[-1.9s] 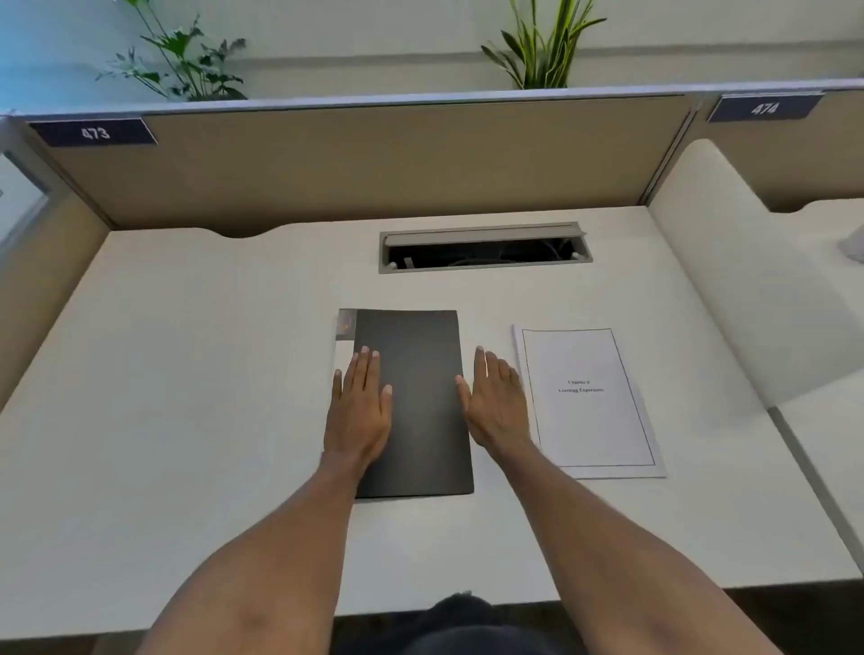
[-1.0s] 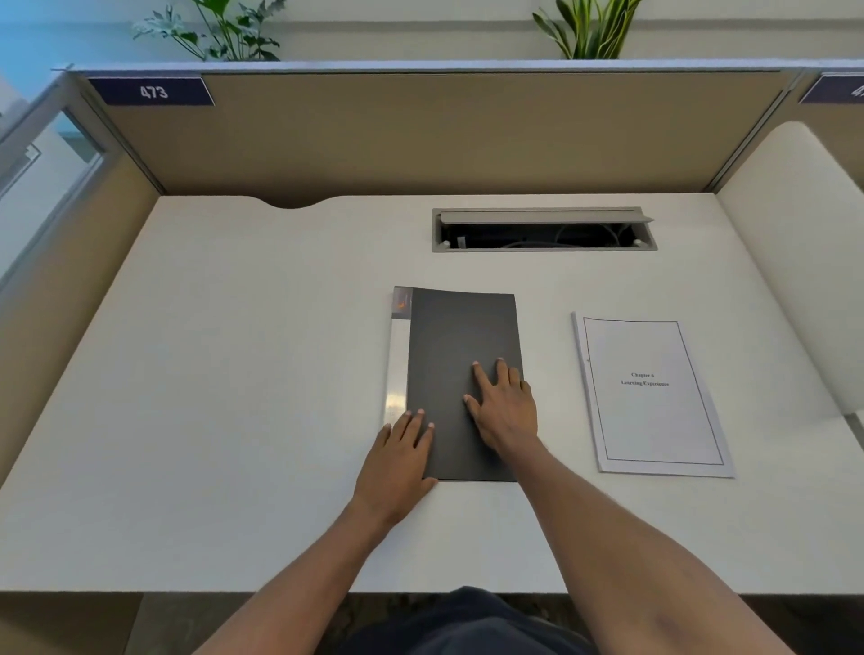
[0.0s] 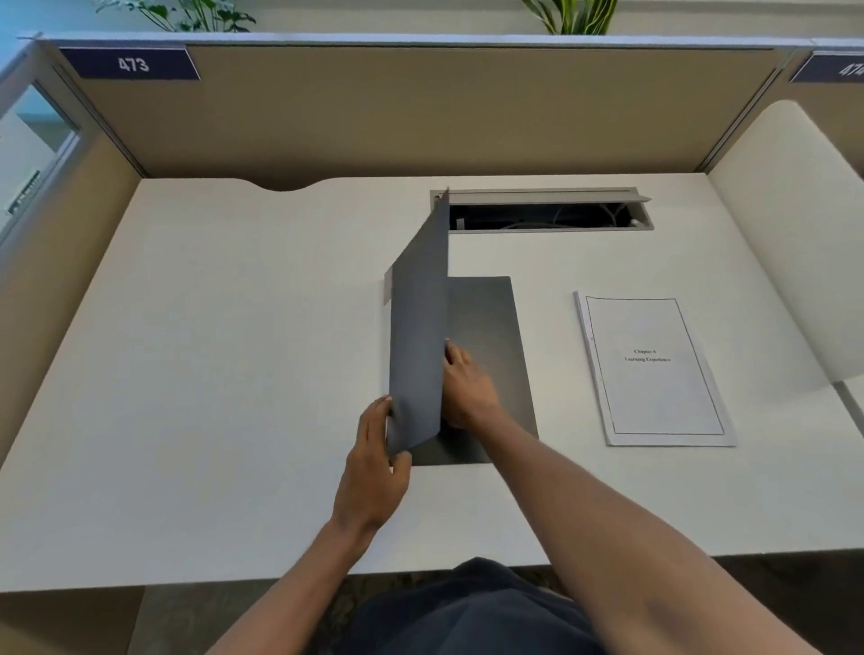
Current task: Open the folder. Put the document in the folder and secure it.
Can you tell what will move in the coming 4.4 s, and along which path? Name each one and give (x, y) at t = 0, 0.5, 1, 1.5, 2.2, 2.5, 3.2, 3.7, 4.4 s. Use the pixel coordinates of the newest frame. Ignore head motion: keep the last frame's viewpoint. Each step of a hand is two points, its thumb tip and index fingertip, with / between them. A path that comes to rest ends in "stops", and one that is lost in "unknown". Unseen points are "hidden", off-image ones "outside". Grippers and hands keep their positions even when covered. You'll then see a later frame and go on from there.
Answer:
dark grey folder: (452, 358) (412, 366) (379, 367) stops
left hand: (406, 451)/(393, 398) (338, 416)/(295, 376) (247, 420)/(209, 383) (319, 404)/(279, 377) (408, 393)/(376, 348) stops
right hand: (422, 397)/(436, 345) (410, 411)/(423, 353) (413, 411)/(425, 352) (413, 411)/(425, 353) (411, 411)/(426, 354) (404, 386)/(427, 351) (393, 382)/(430, 337) (392, 381)/(428, 337) (391, 375)/(425, 340)

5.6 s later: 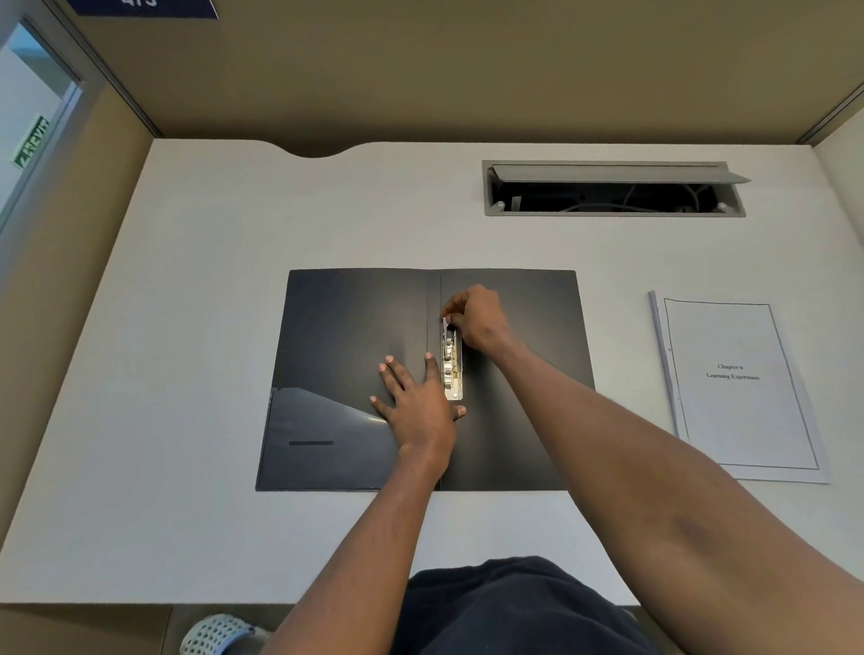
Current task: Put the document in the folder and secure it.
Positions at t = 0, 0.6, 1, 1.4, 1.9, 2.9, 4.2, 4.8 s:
white printed document: (736, 384) (736, 384) (736, 384) (736, 384) (736, 384) (741, 389) (700, 372) (610, 364)
left hand: (462, 407)/(425, 351) (464, 408)/(426, 355) (446, 397)/(422, 357) (578, 379)/(559, 339) (686, 404)/(651, 391) (696, 398)/(693, 399) (633, 385)/(626, 379) (529, 362)/(525, 348)
right hand: (458, 320)/(448, 317) (465, 330)/(463, 307) (533, 354)/(537, 329) (658, 363)/(665, 338) (805, 385)/(823, 365) (775, 400)/(803, 385) (774, 379)/(763, 378) (679, 373)/(675, 364)

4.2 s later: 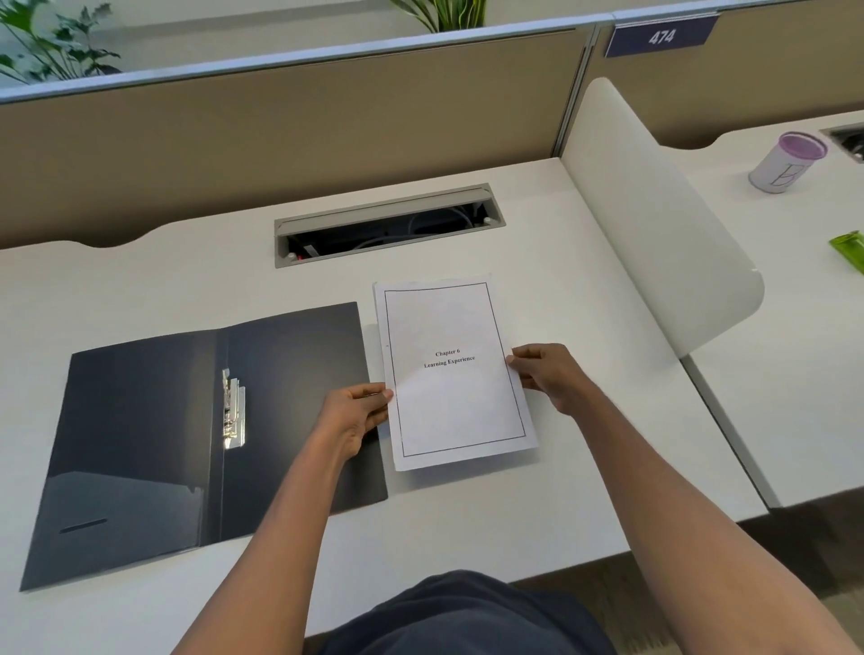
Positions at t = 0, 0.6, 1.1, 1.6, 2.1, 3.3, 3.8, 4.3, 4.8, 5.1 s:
white printed document: (452, 370) (376, 380) (335, 391) (311, 399) (303, 403) (300, 407) (305, 409) (291, 410) stops
left hand: (391, 396)/(386, 392) (277, 396)/(276, 384) (225, 464)/(196, 393) (233, 468)/(207, 395) (230, 467)/(208, 396) (212, 347)/(217, 357) (220, 344)/(236, 344) (248, 330)/(266, 325) (252, 332)/(278, 322) (254, 333)/(277, 324)
right hand: (508, 363)/(507, 364) (428, 376)/(428, 368) (383, 383)/(383, 377) (357, 391)/(362, 384) (347, 396)/(352, 389) (348, 389)/(356, 381) (357, 396)/(360, 394) (306, 476)/(297, 477) (296, 506)/(295, 503) (292, 507)/(293, 501)

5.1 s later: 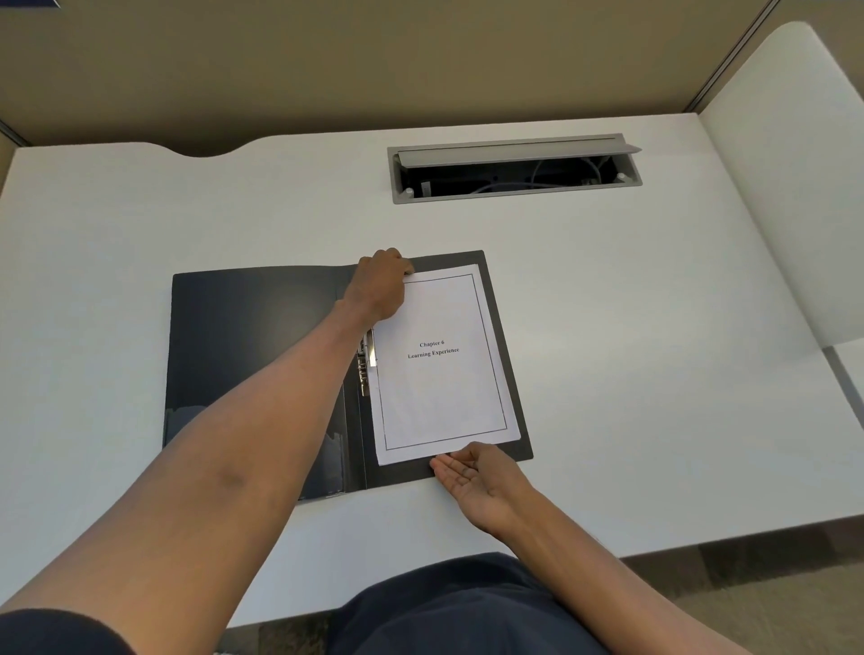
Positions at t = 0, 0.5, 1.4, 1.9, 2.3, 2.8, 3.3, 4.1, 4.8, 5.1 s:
left hand: (389, 275)/(407, 268) (365, 264)/(368, 271) (357, 285)/(362, 286) (360, 283)/(361, 280) (353, 305)/(341, 316) (358, 311)/(354, 318) (366, 366)/(363, 366) (372, 389)/(350, 395) (365, 392)/(351, 394) (351, 385)/(345, 389)
right hand: (454, 462)/(445, 456) (502, 382)/(498, 373) (487, 369)/(499, 342) (482, 380)/(495, 353) (489, 381)/(495, 362) (483, 376)/(495, 359) (483, 377)/(495, 360) (483, 377)/(495, 362) (483, 381)/(494, 367) (479, 379)/(497, 351)

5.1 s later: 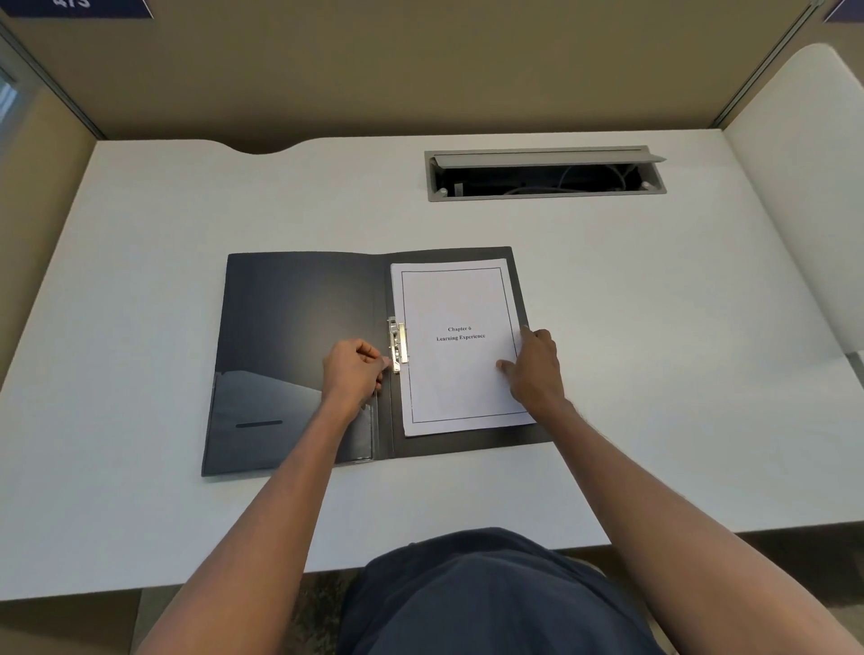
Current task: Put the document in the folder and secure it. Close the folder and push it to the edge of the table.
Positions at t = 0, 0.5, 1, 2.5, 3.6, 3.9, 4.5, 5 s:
dark grey folder: (378, 354) (378, 354) (388, 356) (501, 352) (491, 366) (493, 366) (494, 358) (495, 358)
left hand: (384, 360)/(379, 363) (274, 322)/(246, 306) (253, 325)/(227, 328) (502, 367)/(496, 309) (464, 358)/(436, 322) (450, 353)/(415, 326) (444, 356)/(431, 325) (435, 357)/(425, 332)
right hand: (505, 362)/(522, 338) (436, 392)/(445, 354) (429, 407)/(439, 368) (561, 328)/(572, 287) (527, 388)/(541, 345) (527, 388)/(541, 345) (535, 379)/(545, 344) (548, 366)/(570, 333)

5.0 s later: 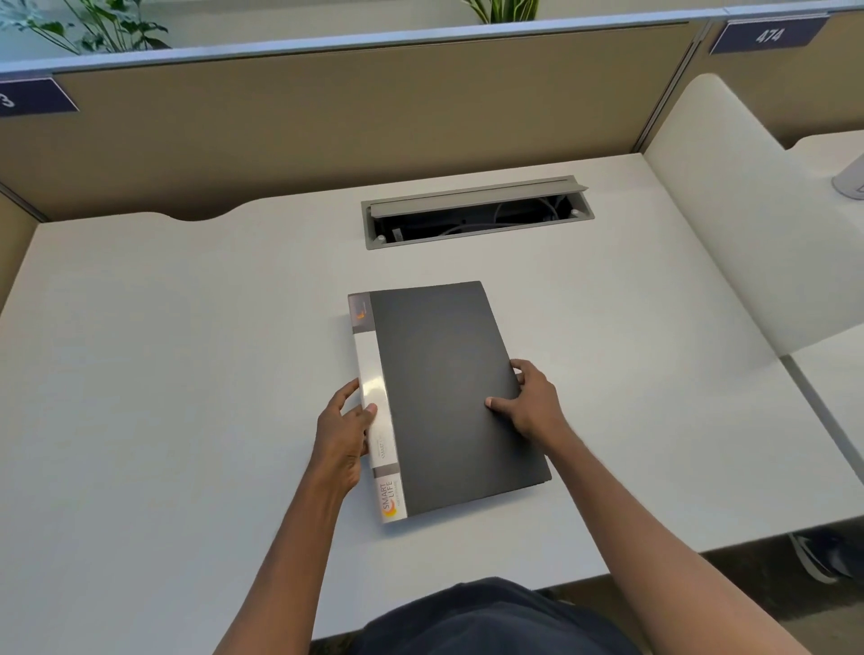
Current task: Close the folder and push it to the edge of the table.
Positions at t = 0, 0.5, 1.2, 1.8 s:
dark grey folder: (443, 397) (350, 362) (294, 271) (293, 267)
left hand: (373, 408)/(363, 383) (295, 376)/(280, 359) (246, 282)/(235, 274) (249, 278)/(238, 281)
right hand: (487, 404)/(508, 367) (390, 372)/(415, 337) (327, 279)/(353, 256) (334, 278)/(353, 256)

